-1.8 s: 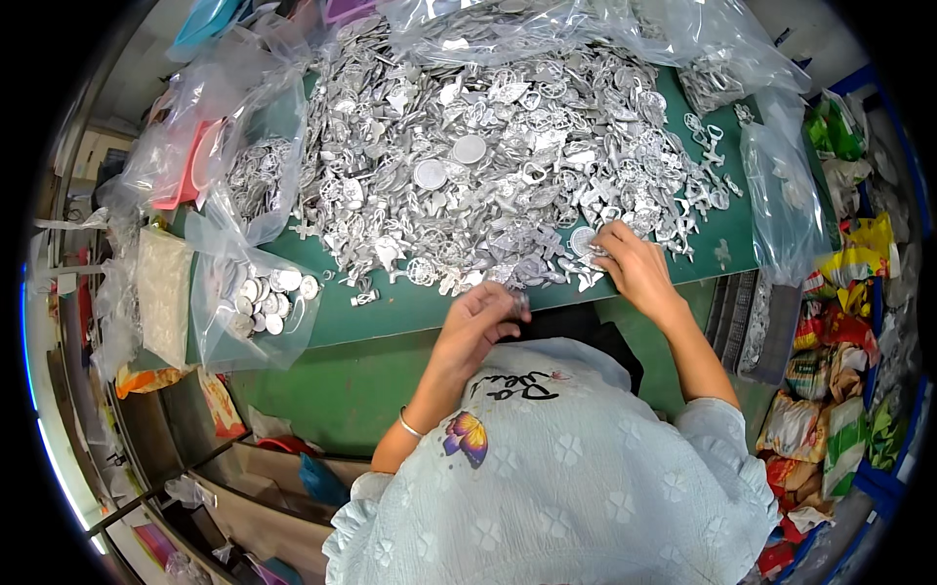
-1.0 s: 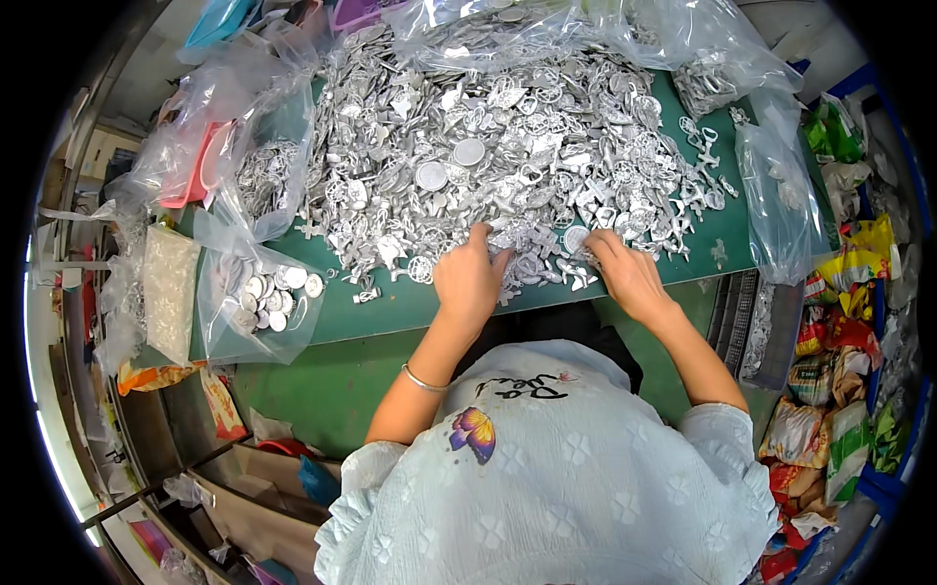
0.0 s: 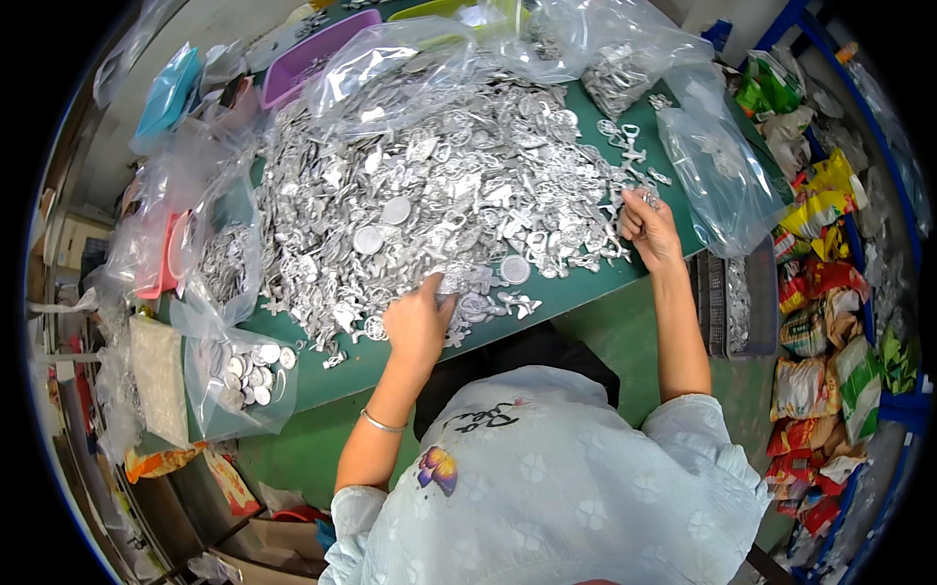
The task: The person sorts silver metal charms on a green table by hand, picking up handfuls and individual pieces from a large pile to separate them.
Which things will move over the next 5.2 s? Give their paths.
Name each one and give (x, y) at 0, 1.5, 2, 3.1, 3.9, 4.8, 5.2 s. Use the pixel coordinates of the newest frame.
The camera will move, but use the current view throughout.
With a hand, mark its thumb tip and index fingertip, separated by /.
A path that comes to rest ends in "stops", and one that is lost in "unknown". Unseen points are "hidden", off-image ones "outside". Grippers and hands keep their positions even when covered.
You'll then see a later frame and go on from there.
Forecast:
small bunch of silver charms: (646, 197) (694, 220) (792, 355) hidden hidden hidden hidden
large handful of silver charms: hidden hidden (412, 270) (567, 246) (548, 218) (552, 209) (546, 215)
left hand: (452, 299)/(435, 280) (404, 288)/(384, 272) (401, 260)/(420, 247) (555, 209)/(583, 205) (531, 198)/(554, 179) (542, 192)/(555, 174) (522, 183)/(548, 193)
right hand: (626, 191)/(634, 202) (705, 209)/(691, 205) (807, 354)/(808, 339) (592, 172)/(589, 167) (581, 150)/(580, 152) (575, 190)/(575, 185) (794, 174)/(799, 171)

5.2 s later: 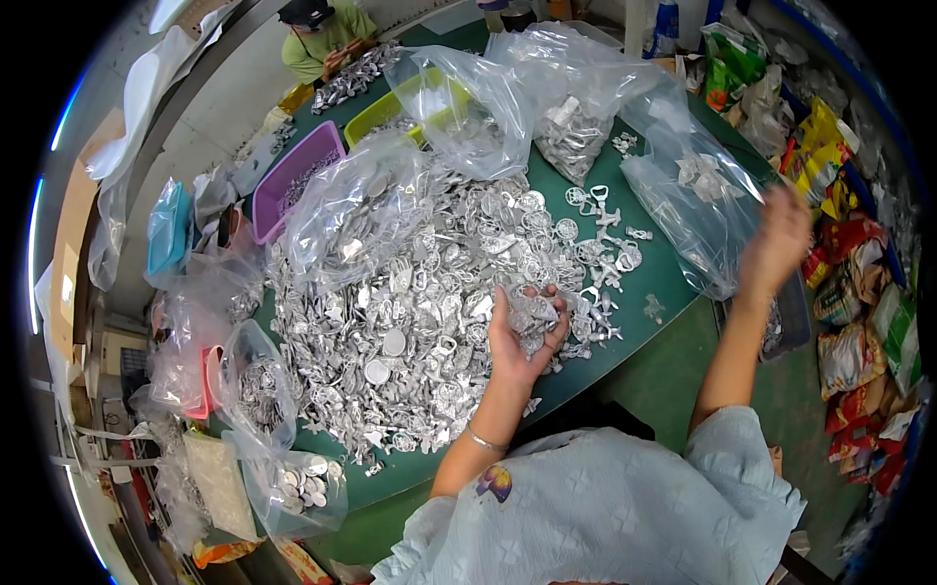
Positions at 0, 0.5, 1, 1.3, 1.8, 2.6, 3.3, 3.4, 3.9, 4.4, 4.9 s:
large handful of silver charms: (531, 316) (525, 337) (514, 344) (512, 345) (510, 351) (513, 355) (507, 341) (513, 340) (514, 342) (520, 352) (522, 363)
left hand: (503, 289)/(529, 294) (504, 302)/(520, 314) (497, 306)/(508, 319) (497, 308)/(506, 322) (495, 314)/(504, 328) (494, 326)/(510, 329) (486, 321)/(498, 305) (494, 319)/(498, 304) (499, 324)/(503, 301) (507, 329)/(510, 323) (508, 339)/(509, 332)
right hand: (778, 192)/(785, 184) (491, 221)/(488, 189) (522, 205)/(521, 194) (516, 211)/(511, 194) (547, 222)/(543, 216) (506, 184)/(514, 182) (517, 308)/(515, 300) (525, 261)/(524, 247) (535, 236)/(538, 232) (497, 242)/(508, 231) (485, 241)/(482, 228)

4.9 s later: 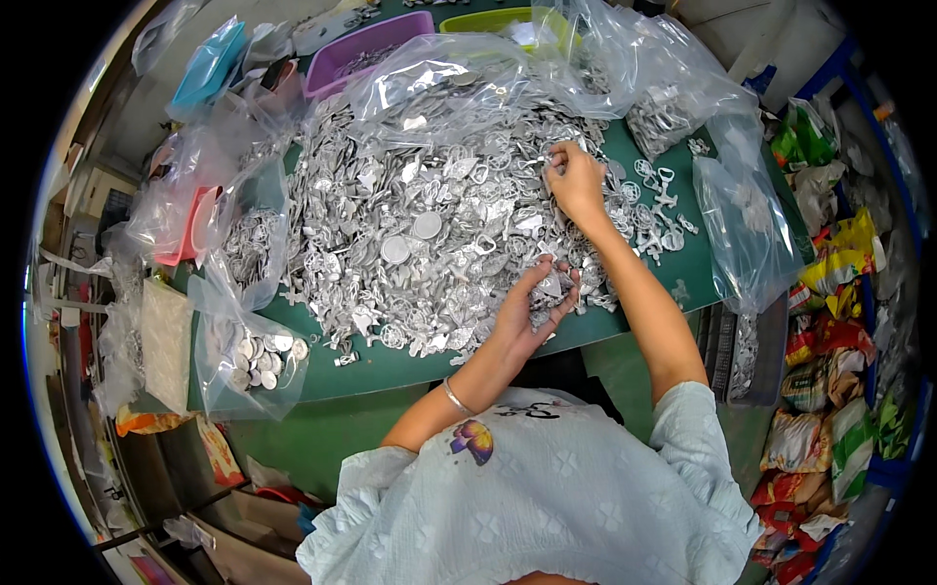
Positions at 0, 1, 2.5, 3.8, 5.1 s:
clear plastic bag with a few charms: (747, 216) (747, 216) (747, 216) (747, 216) (775, 217)
large handful of silver charms: (549, 294) (505, 307) (427, 318) (627, 249) (766, 217)
left hand: (546, 265)/(547, 260) (501, 272)/(511, 259) (425, 282)/(442, 260) (620, 265)/(627, 227) (473, 306)/(472, 279)
right hand: (549, 170)/(551, 157) (495, 184)/(487, 166) (458, 307)/(447, 295) (631, 232)/(612, 209) (721, 196)/(751, 190)

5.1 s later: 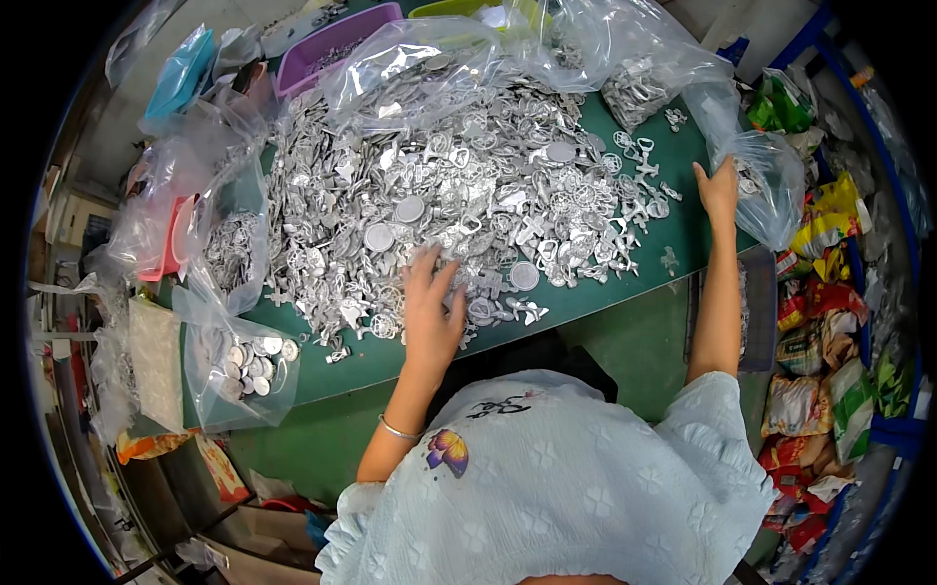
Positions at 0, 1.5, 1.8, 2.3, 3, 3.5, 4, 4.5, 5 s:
left hand: (461, 289)/(457, 262) (492, 244)/(484, 242) (439, 233)/(429, 208) (461, 294)/(456, 281) (433, 285)/(421, 265) (353, 273)/(335, 257) (425, 298)/(422, 274) (385, 322)/(384, 303) (407, 321)/(382, 302)
right hand: (700, 163)/(729, 155) (525, 246)/(538, 221) (541, 231)/(546, 225) (572, 189)/(564, 179) (544, 254)/(530, 224) (447, 253)/(437, 231) (505, 277)/(483, 271) (463, 254)/(454, 228) (491, 277)/(469, 262)

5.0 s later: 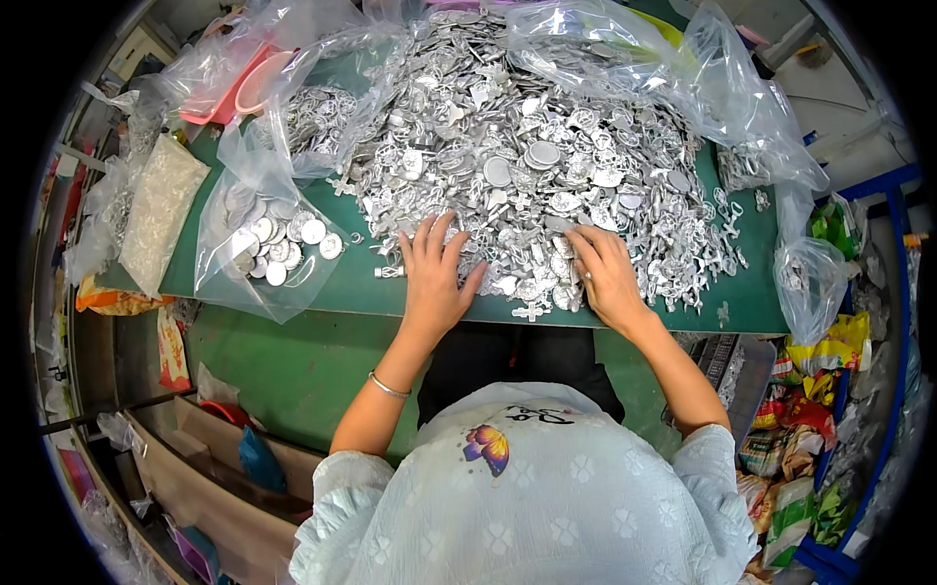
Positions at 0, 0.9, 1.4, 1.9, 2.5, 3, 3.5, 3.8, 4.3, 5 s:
small handful of silver charms: hidden hidden hidden (493, 308) (456, 330) (455, 307) (477, 343) (474, 343) (437, 351) (438, 318)
left hand: (478, 265)/(466, 235) (482, 299)/(485, 285) (492, 300)/(499, 272) (480, 287)/(499, 273) (446, 301)/(460, 285) (472, 297)/(467, 269) (474, 305)/(492, 290) (459, 303)/(482, 284) (425, 315)/(438, 321) (492, 286)/(486, 264)
right hand: (583, 258)/(573, 235) (564, 199)/(583, 201) (566, 215)/(582, 218) (440, 226)/(431, 184) (531, 214)/(531, 202) (503, 197)/(492, 180) (479, 252)/(473, 238) (508, 240)/(517, 235) (454, 297)/(439, 275) (556, 196)/(563, 188)

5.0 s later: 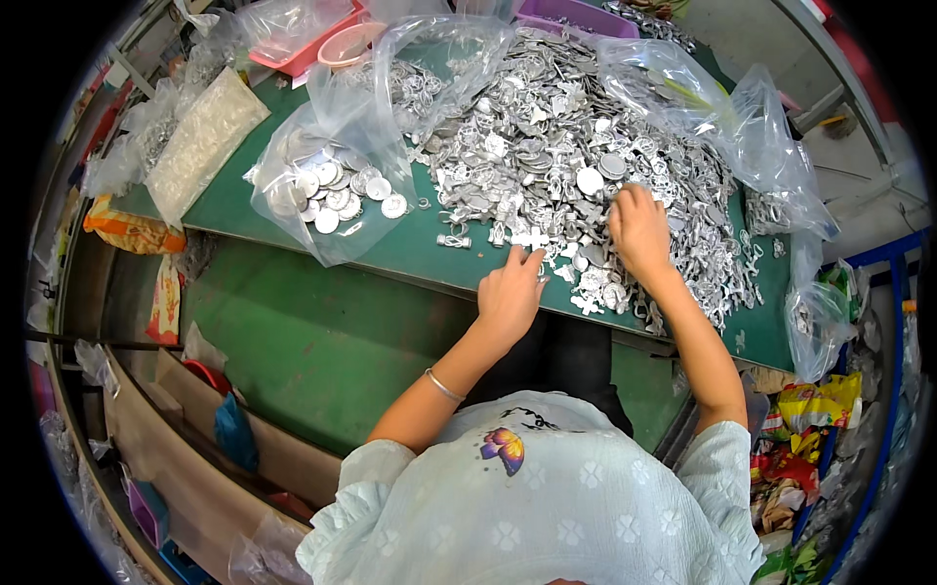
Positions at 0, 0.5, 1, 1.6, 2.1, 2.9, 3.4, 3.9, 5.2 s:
small handful of silver charms: (489, 298) (494, 276) (528, 290) (530, 282) (535, 286) (529, 309) (577, 318) (617, 317) (661, 321)
left hand: (542, 280)/(540, 257) (510, 259)/(511, 246) (529, 249)/(546, 249) (513, 240)/(550, 257) (531, 250)/(552, 257) (536, 273)/(534, 300) (586, 281)/(584, 309) (625, 282)/(627, 310) (671, 289)/(686, 298)
right hand: (613, 207)/(621, 201) (503, 213)/(509, 199) (584, 177)/(594, 163) (602, 267)/(604, 250) (651, 244)/(657, 228) (617, 263)/(627, 238) (674, 261)/(705, 235) (700, 248)/(717, 237) (717, 259)/(729, 253)

